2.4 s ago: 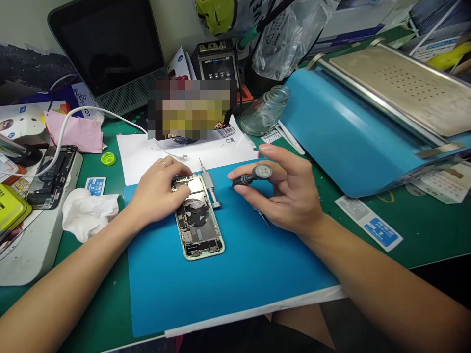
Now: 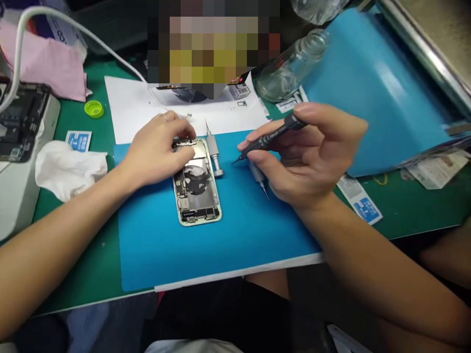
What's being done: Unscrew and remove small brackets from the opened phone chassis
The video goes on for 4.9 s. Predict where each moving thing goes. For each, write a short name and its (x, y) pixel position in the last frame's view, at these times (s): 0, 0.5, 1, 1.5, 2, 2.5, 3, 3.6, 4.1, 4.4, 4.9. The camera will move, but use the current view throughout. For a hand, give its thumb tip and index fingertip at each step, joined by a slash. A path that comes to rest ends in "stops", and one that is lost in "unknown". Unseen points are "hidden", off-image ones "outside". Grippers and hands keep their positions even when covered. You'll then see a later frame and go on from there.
dark precision screwdriver: (271, 136) (279, 189) (241, 163) (223, 151) (233, 144) stops
silver precision screwdriver: (213, 149) (213, 149) (213, 149) (213, 149) (208, 150) (281, 183) (269, 173) (277, 171) (282, 170) stops
opened phone chassis: (197, 182) (196, 187) (196, 188) (195, 187) (194, 187) (193, 187) (192, 186) (192, 182) (199, 178) (201, 173) (202, 173)
left hand: (186, 151)/(194, 142) (197, 161)/(203, 134) (192, 154)/(197, 139) (191, 156)/(198, 139) (189, 156)/(196, 140) (190, 156)/(196, 141) (172, 128)/(190, 112) (183, 224)/(157, 200) (190, 222)/(171, 188) (194, 215)/(175, 184) (199, 218)/(174, 185)
right hand: (255, 154)/(308, 108) (253, 202)/(326, 183) (241, 148)/(227, 154) (238, 161)/(213, 157) (217, 179)/(206, 175) (318, 180)/(294, 167) (248, 183)/(283, 146) (255, 178)/(295, 135) (254, 181)/(311, 139) (252, 181)/(305, 139) (253, 178)/(306, 133)

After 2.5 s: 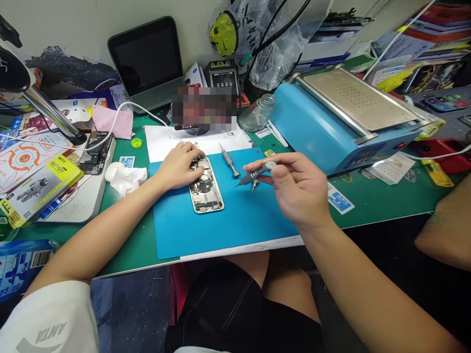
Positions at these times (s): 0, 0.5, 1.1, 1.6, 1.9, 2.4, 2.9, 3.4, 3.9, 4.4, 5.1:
silver precision screwdriver: (255, 174) (252, 172) (257, 170) (259, 170) (259, 169) (257, 168) (258, 168) (258, 156) (255, 169) (254, 173) (249, 179)
opened phone chassis: (205, 185) (205, 184) (204, 184) (209, 182) (210, 179) stops
left hand: (202, 168)/(205, 159) (190, 150)/(200, 140) (200, 213)/(180, 198) (204, 212)/(189, 190) (207, 207)/(192, 187) (211, 210)/(191, 188) (214, 211)/(192, 189) (213, 210)/(191, 193) (213, 209)/(189, 197) (213, 205)/(187, 197) (214, 205)/(188, 196)
right hand: (269, 168)/(261, 165) (241, 181)/(255, 155) (246, 177)/(260, 149) (245, 179)/(267, 151) (244, 180)/(265, 151) (244, 177)/(263, 148) (244, 179)/(266, 150) (247, 168)/(275, 134) (244, 178)/(270, 152) (242, 184)/(263, 158) (239, 189)/(260, 166)

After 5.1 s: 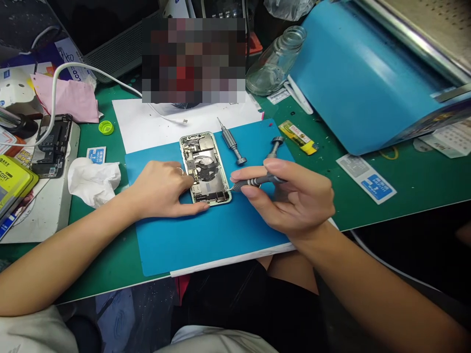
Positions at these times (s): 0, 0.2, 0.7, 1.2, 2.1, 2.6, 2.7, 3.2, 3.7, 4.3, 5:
silver precision screwdriver: (255, 181) (254, 190) (256, 182) (252, 191) (253, 179) (251, 183) (251, 182) (250, 186) (253, 181) stops
right hand: (240, 189)/(276, 167) (237, 196)/(264, 179) (239, 187)/(272, 166) (234, 193)/(260, 182) (231, 183)/(266, 161) (238, 185)/(263, 167) (237, 186)/(262, 167) (231, 187)/(261, 175) (232, 184)/(266, 167) (239, 182)/(269, 160) (233, 183)/(266, 164)

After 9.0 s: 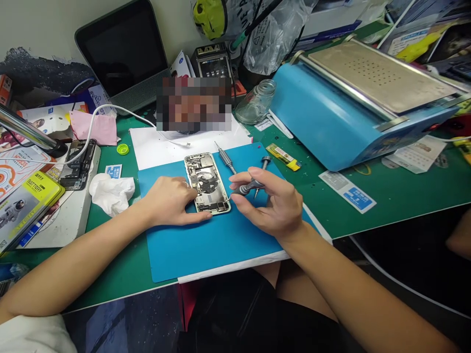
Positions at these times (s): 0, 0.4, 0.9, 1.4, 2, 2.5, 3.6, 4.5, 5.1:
silver precision screwdriver: (248, 186) (249, 186) (248, 187) (256, 184) (256, 178) (251, 181) (267, 168) (267, 181) (265, 181)
left hand: (211, 215)/(182, 206) (211, 216)/(182, 207) (212, 216)/(182, 207) (212, 215)/(183, 207) (211, 209)/(199, 209) (211, 208)/(197, 210) (212, 228)/(220, 213) (211, 233)/(222, 214) (212, 235)/(221, 214)
right hand: (232, 196)/(252, 172) (233, 195)/(252, 170) (233, 194)/(253, 170) (239, 192)/(263, 167) (245, 185)/(264, 154) (239, 190)/(252, 162) (258, 173)/(286, 143) (253, 188)/(286, 158) (249, 191)/(281, 159)

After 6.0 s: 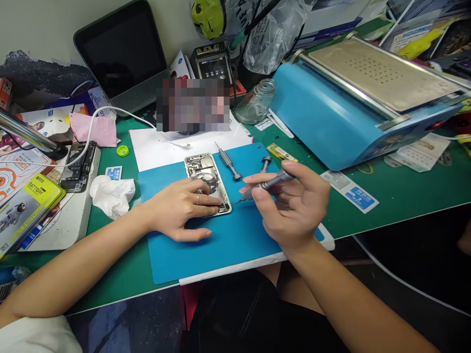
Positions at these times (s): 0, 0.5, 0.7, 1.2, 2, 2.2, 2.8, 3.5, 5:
silver precision screwdriver: (265, 185) (265, 183) (265, 183) (264, 183) (264, 184) (265, 184) (257, 195) (255, 198) (231, 202)
left hand: (213, 236)/(222, 218) (213, 236)/(221, 216) (213, 236)/(221, 216) (213, 236)/(221, 217) (213, 236)/(220, 217) (213, 236)/(220, 216) (213, 237)/(221, 218) (209, 216)/(222, 205) (208, 221)/(213, 216)
right hand: (249, 193)/(281, 165) (252, 191)/(282, 161) (252, 189)/(280, 160) (250, 190)/(281, 161) (252, 190)/(278, 162) (252, 190)/(278, 162) (242, 203)/(268, 180) (237, 205)/(271, 186) (227, 209)/(237, 190)

